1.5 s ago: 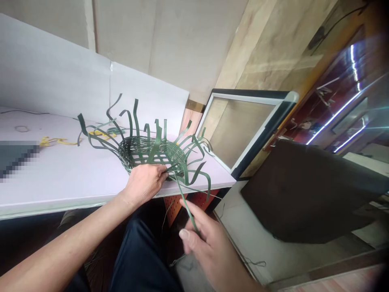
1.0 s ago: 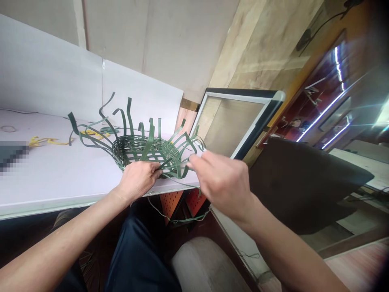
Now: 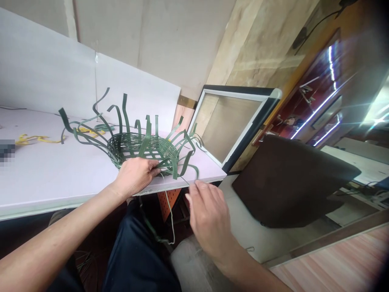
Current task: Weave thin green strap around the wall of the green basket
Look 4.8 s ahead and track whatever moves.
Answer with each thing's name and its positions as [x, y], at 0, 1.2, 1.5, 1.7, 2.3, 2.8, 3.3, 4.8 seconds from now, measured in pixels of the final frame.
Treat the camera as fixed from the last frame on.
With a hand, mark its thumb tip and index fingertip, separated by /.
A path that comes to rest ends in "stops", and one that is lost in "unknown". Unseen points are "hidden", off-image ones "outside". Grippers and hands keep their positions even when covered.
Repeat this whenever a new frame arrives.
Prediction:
thin green strap: [187, 183] [170, 177] [169, 177] [168, 177] [204, 180] [202, 178] [200, 175] [182, 185]
left hand: [159, 168]/[152, 173] [161, 170]/[153, 170] [161, 169]/[156, 168] [161, 170]/[155, 169] [160, 168]/[151, 172] [138, 170]/[135, 163] [132, 162]/[123, 169] [130, 174]/[128, 174]
right hand: [197, 193]/[194, 186] [170, 177]/[172, 168] [169, 178]/[172, 169] [168, 178]/[171, 168] [173, 173]/[169, 175] [171, 172]/[163, 170] [171, 172]/[162, 169] [153, 179]/[148, 181]

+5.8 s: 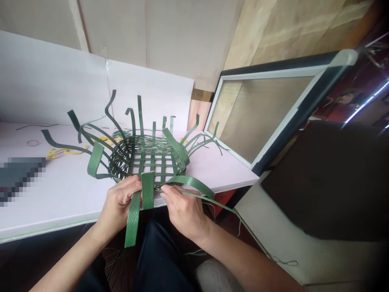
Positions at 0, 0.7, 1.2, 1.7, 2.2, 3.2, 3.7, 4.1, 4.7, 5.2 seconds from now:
thin green strap: [198, 196] [207, 193] [170, 202] [196, 198] [218, 199] [202, 191] [201, 193] [199, 193] [202, 190] [203, 191]
left hand: [146, 191]/[153, 190] [154, 194]/[155, 192] [158, 189]/[156, 191] [159, 186]/[155, 192] [159, 186]/[154, 190] [120, 204]/[121, 198] [114, 183]/[112, 172] [111, 174]/[113, 177] [111, 195]/[109, 191] [145, 198]/[157, 186]
right hand: [165, 195]/[161, 193] [175, 187]/[166, 187] [199, 241]/[177, 214] [202, 191]/[203, 199] [169, 190]/[166, 177] [167, 187]/[159, 183] [167, 189]/[159, 184] [162, 188]/[155, 183] [158, 185]/[156, 184] [161, 185]/[157, 187]

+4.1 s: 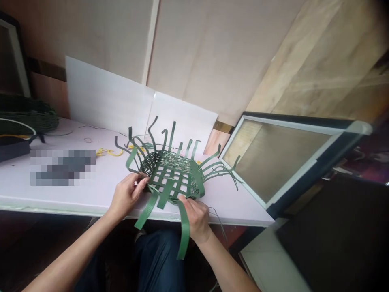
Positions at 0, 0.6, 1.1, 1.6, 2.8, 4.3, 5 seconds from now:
green woven basket: [172, 175] [175, 174] [177, 174] [175, 174] [175, 175] hidden [155, 170]
thin green strap: [216, 216] [218, 214] [219, 216] [218, 212] [198, 207] hidden [198, 199]
left hand: [148, 179]/[146, 182] [145, 196]/[144, 192] [171, 206]/[183, 198] [165, 203]/[181, 198] [171, 198]/[177, 198] unknown
right hand: [183, 202]/[178, 196] [180, 198]/[178, 197] [183, 199]/[178, 200] [183, 200]/[178, 199] [206, 210]/[211, 216] [225, 214]/[222, 218] [215, 203]/[209, 206]

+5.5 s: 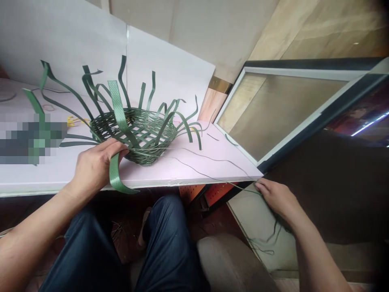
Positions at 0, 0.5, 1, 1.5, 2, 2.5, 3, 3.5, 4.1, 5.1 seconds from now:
green woven basket: [134, 134] [132, 134] [130, 130] [132, 132] [144, 125] [146, 125] [144, 125] [143, 125] [141, 126] [146, 126]
thin green strap: [228, 182] [181, 180] [179, 190] [174, 164] [189, 168] [160, 154] [167, 144] [183, 77] [182, 133] [208, 151]
left hand: [126, 150]/[126, 154] [122, 150]/[125, 154] [114, 157]/[125, 158] [111, 166]/[134, 152] [138, 148]/[149, 150] [146, 146]/[150, 146] [145, 147]/[151, 149] unknown
right hand: [257, 184]/[257, 190] [275, 212]/[276, 210] [181, 223]/[180, 225] unknown

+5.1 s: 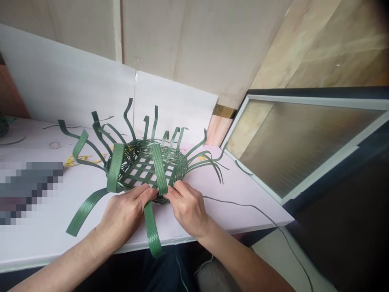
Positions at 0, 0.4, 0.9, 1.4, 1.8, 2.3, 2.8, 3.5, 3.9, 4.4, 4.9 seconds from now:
thin green strap: [222, 201] [221, 193] [208, 200] [210, 200] [203, 203] [157, 202] [160, 203] [167, 200] [169, 180] [193, 193] [190, 197]
left hand: [145, 197]/[156, 194] [127, 213]/[151, 195] [126, 230]/[131, 200] [149, 204]/[154, 196] [143, 203]/[154, 203] [147, 203]/[158, 207] [147, 203]/[158, 205] [153, 200]/[159, 201] stops
right hand: [170, 191]/[166, 193] [168, 192]/[169, 198] [159, 201]/[150, 203] [157, 201]/[152, 208] [160, 204]/[152, 202] [168, 212]/[158, 207] [170, 213]/[161, 207] [183, 201]/[181, 211] [195, 164]/[189, 180] [218, 202]/[218, 216] [212, 207]/[205, 211]

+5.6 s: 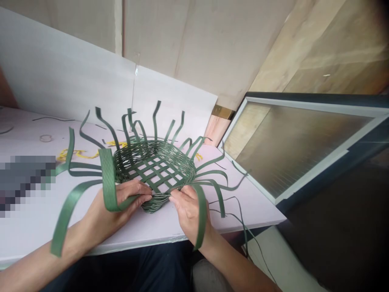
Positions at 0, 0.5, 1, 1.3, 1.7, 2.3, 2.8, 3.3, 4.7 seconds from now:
green woven basket: [154, 172] [159, 173] [163, 169] [162, 167] [161, 169] [160, 169] [160, 171] [159, 171] [164, 172]
thin green strap: [222, 213] [219, 212] [228, 216] [227, 217] [230, 220] [186, 208] [200, 218] [204, 199] [230, 228]
left hand: [148, 197]/[151, 196] [122, 217]/[134, 193] [167, 198]/[167, 194] [166, 192]/[157, 200] [167, 198]/[162, 198] [164, 197]/[165, 200] [165, 197]/[164, 202] [165, 196]/[162, 202] [144, 209]/[153, 200]
right hand: [176, 195]/[168, 199] [175, 198]/[170, 212] [174, 198]/[168, 208] [174, 199]/[169, 203] [174, 196]/[177, 208] [210, 222]/[194, 227] [200, 276]/[191, 285] [234, 203]/[228, 216] [182, 203]/[173, 206]

